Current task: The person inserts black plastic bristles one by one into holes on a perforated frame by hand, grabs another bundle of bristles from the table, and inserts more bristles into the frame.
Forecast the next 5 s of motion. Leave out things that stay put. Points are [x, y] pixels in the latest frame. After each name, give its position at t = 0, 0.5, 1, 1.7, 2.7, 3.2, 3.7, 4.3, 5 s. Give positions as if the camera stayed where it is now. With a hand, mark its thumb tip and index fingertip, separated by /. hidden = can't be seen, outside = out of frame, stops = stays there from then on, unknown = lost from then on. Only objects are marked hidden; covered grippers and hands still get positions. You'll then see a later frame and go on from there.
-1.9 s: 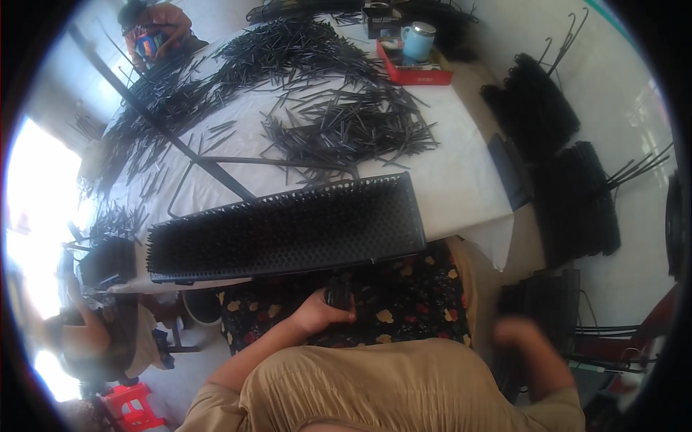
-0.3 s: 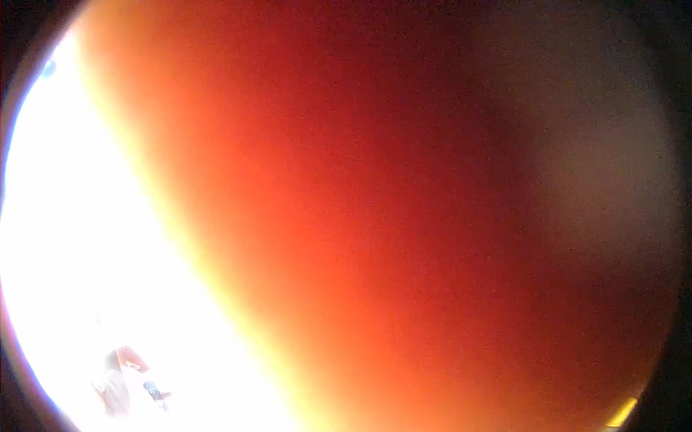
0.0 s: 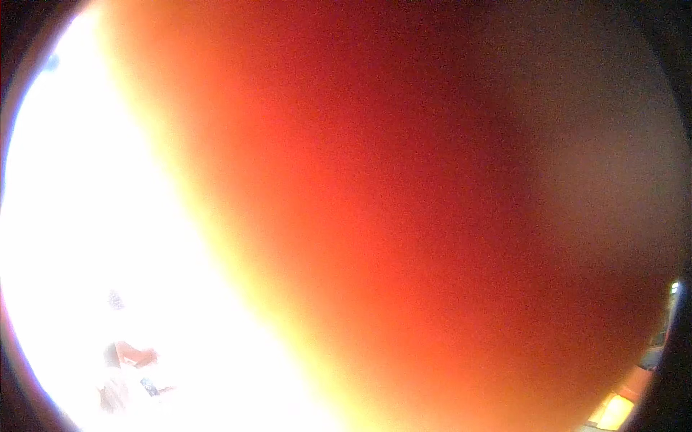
bundle of black plastic bristles: hidden [228, 307] [267, 291] [233, 278] [233, 283] [234, 282] [235, 282] [235, 282] [225, 284]
small pinch of black plastic bristles: hidden hidden hidden [255, 265] [261, 218] [258, 221] [254, 223] stops
left hand: [286, 304]/[287, 284] [271, 316]/[266, 296] [297, 314]/[292, 291] [257, 286]/[255, 268] [245, 287]/[251, 272] [248, 288]/[252, 273] [249, 288]/[253, 275] [251, 289]/[253, 278] [243, 288]/[243, 280]
right hand: [430, 55]/outside [236, 270]/[222, 212] [259, 304]/[247, 283] [251, 268]/[240, 251] [266, 215]/[263, 208] [266, 216]/[256, 212] [268, 216]/[258, 216] [269, 212]/[261, 210] [259, 217]/[250, 214]

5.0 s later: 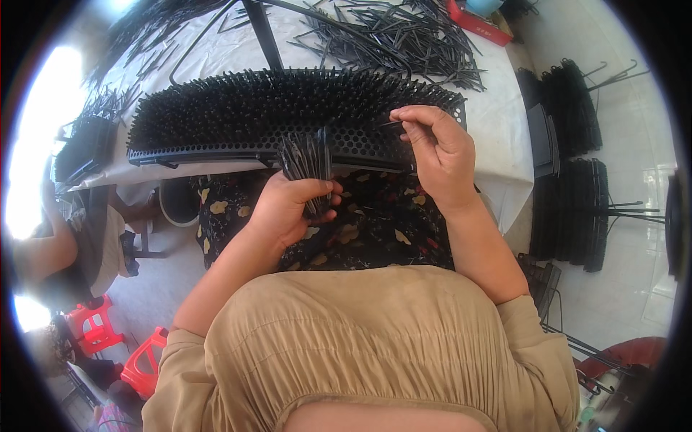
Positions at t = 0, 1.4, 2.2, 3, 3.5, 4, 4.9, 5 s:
bundle of black plastic bristles: [308, 168] [312, 178] [319, 181] [335, 186] [335, 185] [336, 190] [318, 188] [318, 187]
left hand: [328, 184]/[330, 176] [332, 196]/[330, 189] [339, 201]/[338, 193] [350, 206]/[349, 203] [351, 205]/[350, 201] [356, 210]/[355, 205] [339, 207]/[341, 197] [338, 207]/[341, 196]
right hand: [406, 123]/[402, 115] [381, 115]/[364, 99] [394, 124]/[394, 99] [429, 118]/[444, 113] [412, 128]/[419, 110] [370, 192]/[375, 154] [377, 157]/[381, 143] [368, 161]/[371, 147]

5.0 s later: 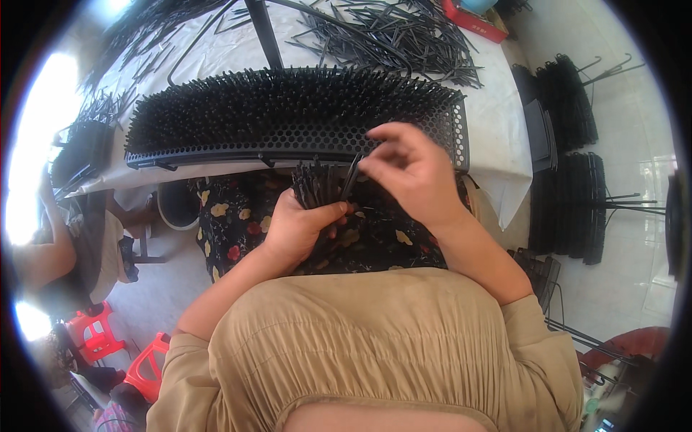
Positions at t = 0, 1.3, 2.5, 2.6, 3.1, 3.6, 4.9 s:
bundle of black plastic bristles: [321, 188] [264, 187] [270, 176] [270, 171] [282, 174] [280, 180] [273, 189]
left hand: [342, 207]/[345, 196] [287, 199]/[286, 195] [295, 187]/[289, 182] [299, 186]/[294, 182] [306, 193]/[306, 189] [302, 200]/[301, 188] [296, 203]/[292, 203]
right hand: [372, 160]/[374, 146] [282, 110]/[276, 87] [301, 124]/[300, 119] [304, 151]/[302, 135] [310, 163]/[307, 157] [307, 161]/[304, 143] [303, 111]/[297, 102]

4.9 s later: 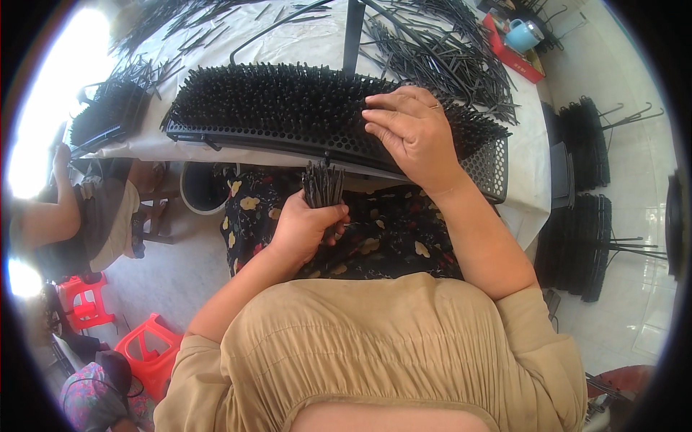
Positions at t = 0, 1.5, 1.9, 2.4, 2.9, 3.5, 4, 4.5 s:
small pinch of black plastic bristles: hidden [361, 190] [361, 193] [380, 189] [414, 132] [400, 142] hidden hidden
left hand: [344, 206]/[340, 205] [347, 207]/[348, 197] [354, 213]/[357, 204] [360, 215]/[359, 208] [353, 210]/[351, 205] [351, 211]/[349, 207] stops
right hand: [376, 119]/[375, 110] [365, 176]/[362, 161] [359, 196]/[356, 176] [387, 168]/[387, 157] [427, 133]/[433, 124] [411, 149]/[415, 141] [392, 126]/[385, 110] [395, 123]/[388, 107]

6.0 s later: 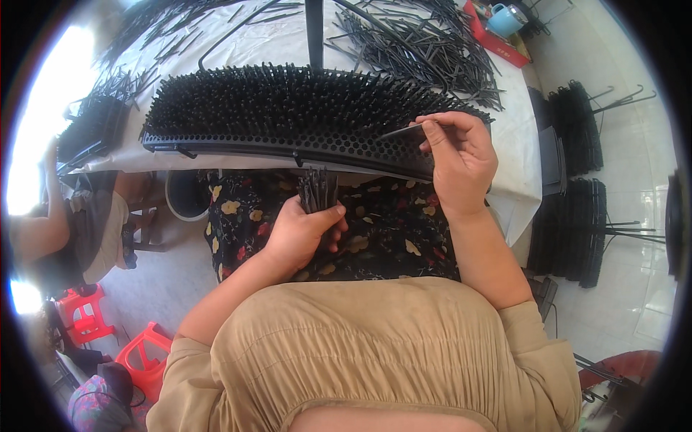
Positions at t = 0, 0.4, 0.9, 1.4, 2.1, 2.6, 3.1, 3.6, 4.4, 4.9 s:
bundle of black plastic bristles: [318, 193] [321, 197] [323, 193] [333, 199] [336, 228] [339, 174] [339, 189] stops
left hand: [341, 206]/[340, 211] [343, 211]/[339, 216] [345, 209]/[348, 205] [354, 224]/[355, 210] [344, 256]/[347, 248] [360, 199]/[361, 193] [357, 204]/[358, 203] [369, 204]/[370, 196] [366, 205]/[362, 200] [369, 203]/[368, 196]
right hand: [426, 124]/[434, 117] [397, 127]/[402, 118] [395, 131]/[402, 116] [403, 155]/[413, 131] [420, 137]/[426, 125] [411, 125]/[413, 114] [409, 123]/[409, 109] [383, 188]/[382, 159] [427, 139]/[438, 134] [381, 187]/[383, 171]

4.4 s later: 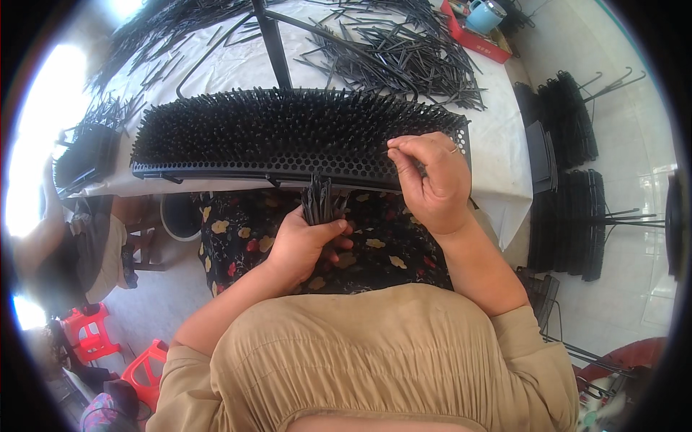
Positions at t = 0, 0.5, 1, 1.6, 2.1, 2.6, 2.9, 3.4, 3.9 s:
bundle of black plastic bristles: [321, 203] [318, 206] [322, 209] [319, 209] [326, 211] [323, 211] [336, 212] [327, 201] [327, 201]
small pinch of black plastic bristles: hidden [343, 207] [418, 150] [421, 156] [400, 159] hidden hidden hidden hidden
left hand: [343, 221]/[340, 216] [344, 219]/[343, 212] [342, 224]/[340, 224] [339, 228]/[337, 227] [346, 229]/[344, 228] [345, 230]/[342, 228] [358, 225]/[355, 222] [345, 214]/[350, 210] [342, 214]/[343, 210]
right hand: [393, 151]/[401, 146] [353, 203]/[354, 186] [437, 147]/[440, 140] [438, 158]/[442, 160] [413, 164]/[414, 158] [411, 153]/[411, 143] [364, 209]/[362, 195] [428, 148]/[436, 141] [423, 150]/[426, 144]

